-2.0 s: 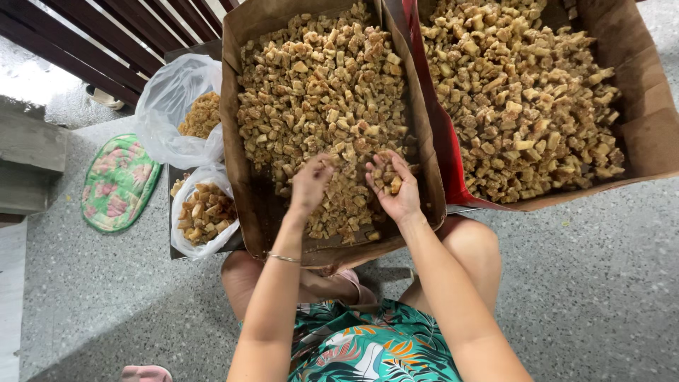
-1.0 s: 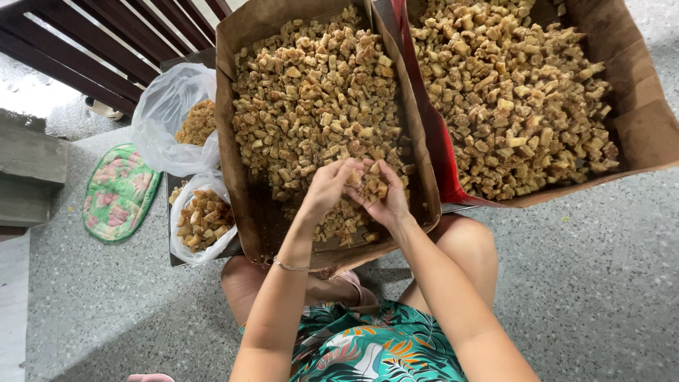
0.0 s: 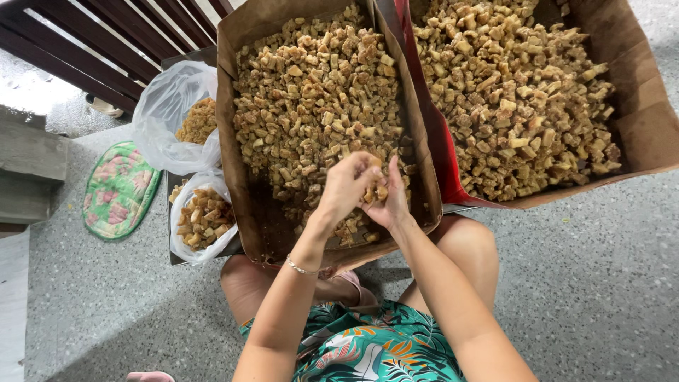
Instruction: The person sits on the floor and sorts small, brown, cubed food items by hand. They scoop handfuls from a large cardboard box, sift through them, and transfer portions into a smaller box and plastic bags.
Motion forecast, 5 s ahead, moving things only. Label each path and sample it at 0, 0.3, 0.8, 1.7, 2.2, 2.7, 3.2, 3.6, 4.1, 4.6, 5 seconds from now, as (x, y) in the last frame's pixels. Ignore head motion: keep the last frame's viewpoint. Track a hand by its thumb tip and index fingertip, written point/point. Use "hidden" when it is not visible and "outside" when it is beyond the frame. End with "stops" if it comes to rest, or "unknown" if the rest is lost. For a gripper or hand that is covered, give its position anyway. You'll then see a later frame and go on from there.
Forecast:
handful of brown food cubes: hidden hidden hidden hidden hidden (366, 188) (364, 187) (362, 183) (380, 172) (382, 178) (373, 185)
left hand: (376, 169)/(378, 165) (351, 168)/(351, 153) (342, 190)/(327, 163) (333, 194)/(325, 181) (343, 173)/(354, 167) (355, 182)/(352, 159) (334, 169)/(341, 159) (334, 170)/(342, 167) (329, 174)/(333, 156) (324, 201)/(329, 183) (309, 176)/(322, 170)
right hand: (397, 157)/(363, 166) (393, 161)/(371, 155) (393, 158)/(380, 154) (406, 145)/(401, 144) (378, 162)/(357, 166) (382, 162)/(354, 168) (366, 171)/(349, 168) (368, 172)/(354, 165) (396, 158)/(379, 155) (408, 154)/(385, 159) (393, 156)/(364, 158)

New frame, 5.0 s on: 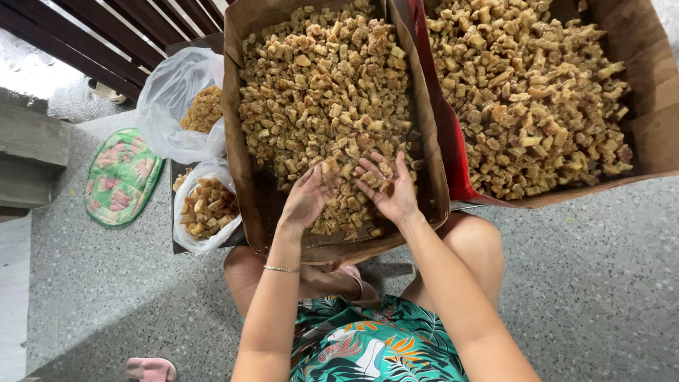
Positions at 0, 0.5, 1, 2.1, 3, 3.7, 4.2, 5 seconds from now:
handful of brown food cubes: (382, 183) (375, 184) (402, 175) (388, 177) (398, 172) (401, 173) (401, 175) (380, 177)
left hand: (317, 170)/(330, 165) (369, 172)/(371, 166) (332, 152)/(333, 139) (340, 163)/(345, 154) (329, 156)/(334, 145) (365, 204)/(363, 175) (367, 202)/(366, 183) (368, 158)/(373, 145)
right hand: (404, 153)/(373, 154) (399, 154)/(368, 158) (430, 151)/(404, 152) (406, 156)/(384, 153) (421, 151)/(398, 148) (425, 153)/(405, 148) (422, 154)/(402, 147) (402, 156)/(376, 147)

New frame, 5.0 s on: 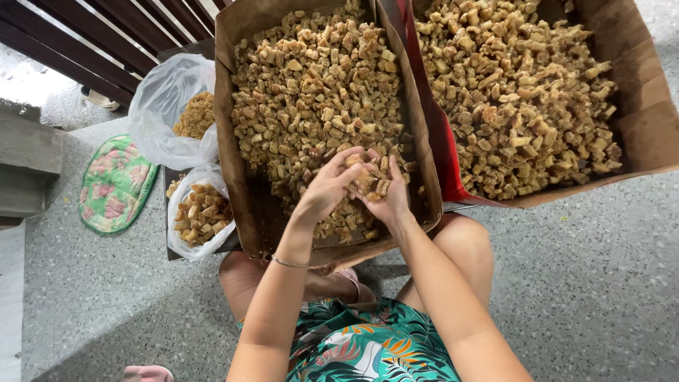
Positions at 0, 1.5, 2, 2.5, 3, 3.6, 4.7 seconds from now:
handful of brown food cubes: (373, 179) (379, 179) (394, 171) (389, 176) (396, 171) (387, 175) (378, 177)
left hand: (360, 161)/(365, 148) (345, 171)/(344, 154) (321, 174)/(320, 161) (337, 184)/(330, 165) (326, 175)/(327, 163) (326, 164)/(329, 150) (344, 151)/(344, 118)
right hand: (395, 157)/(369, 150) (399, 157)/(375, 151) (416, 152)/(398, 146) (410, 154)/(389, 146) (418, 151)/(396, 142) (408, 153)/(383, 142) (397, 154)/(370, 151)

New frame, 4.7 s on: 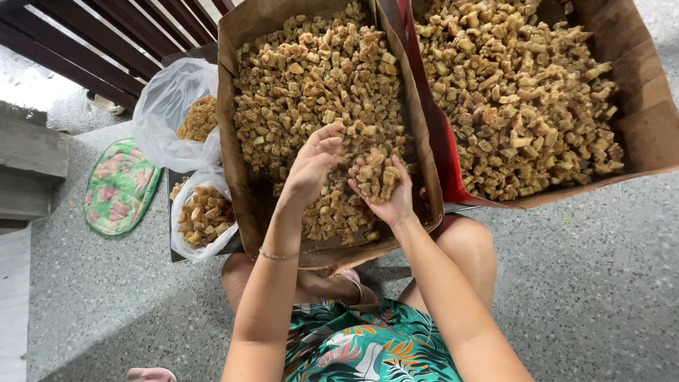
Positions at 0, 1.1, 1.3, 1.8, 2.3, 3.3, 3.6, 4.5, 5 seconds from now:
handful of brown food cubes: (377, 178) (459, 143) (517, 85) hidden hidden hidden hidden hidden hidden
handful of brown food cubes: hidden hidden hidden hidden hidden (368, 187) (370, 185) (368, 182) (391, 175)
left hand: (342, 153)/(342, 120) (352, 202)/(338, 175) (353, 202)/(338, 175) (354, 212)/(340, 188) (338, 200)/(338, 183) (360, 170)/(366, 161) (338, 163)/(343, 153) (324, 162)/(323, 148) (338, 202)/(318, 164)
right hand: (396, 156)/(369, 152) (486, 129)/(461, 120) (562, 61)/(530, 64) (397, 148)/(395, 140) (378, 174)/(375, 170) (384, 164)/(361, 162) (382, 165)/(366, 154) (386, 161)/(361, 159) (402, 154)/(390, 149)

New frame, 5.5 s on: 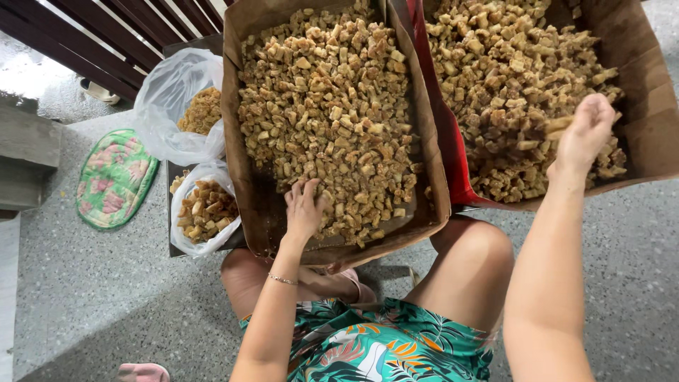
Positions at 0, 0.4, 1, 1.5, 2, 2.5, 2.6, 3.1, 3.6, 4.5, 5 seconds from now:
handful of brown food cubes: hidden hidden (374, 187) (384, 181) (383, 180) (412, 179) (413, 177) (398, 180) (382, 179) (419, 168) (404, 173)
left hand: (325, 199)/(316, 179) (333, 202)/(322, 185) (369, 167)/(377, 168) (356, 177)/(366, 148) (361, 158)/(368, 152) (375, 155)/(377, 136) (373, 179)/(377, 153) (320, 166)/(329, 162) (367, 174)/(387, 159) (366, 169)/(371, 153) (341, 174)/(345, 162)
right hand: (593, 97)/(588, 94) (409, 146)/(410, 135) (394, 157)/(367, 157) (402, 156)/(370, 151) (402, 155)/(367, 154) (436, 158)/(418, 156) (435, 158)/(416, 154) (419, 158)/(396, 152) (406, 156)/(374, 155) (448, 153)/(424, 145) (428, 155)/(409, 150)

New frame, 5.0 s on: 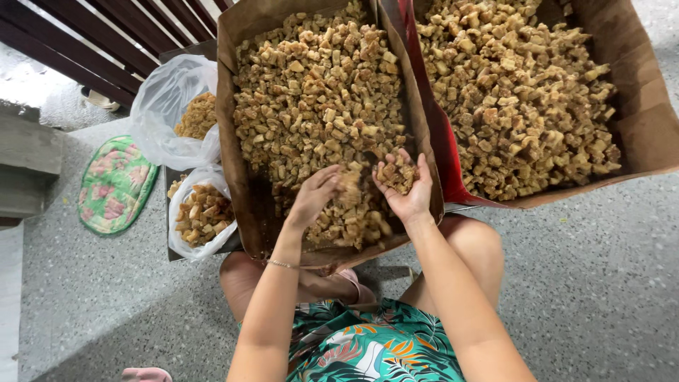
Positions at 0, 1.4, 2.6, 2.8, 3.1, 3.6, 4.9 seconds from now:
handful of brown food cubes: (399, 174) (511, 128) hidden hidden hidden hidden hidden
left hand: (336, 176)/(340, 164) (352, 209)/(342, 189) (339, 181)/(331, 161) (338, 185)/(327, 157) (345, 184)/(325, 153) (342, 181)/(325, 151) (359, 184)/(349, 158)
right hand: (422, 156)/(403, 152) (530, 100)/(528, 100) (373, 166)/(362, 166) (378, 167)/(369, 162) (359, 182)/(356, 170) (386, 158)/(377, 163) (362, 177)/(359, 162)

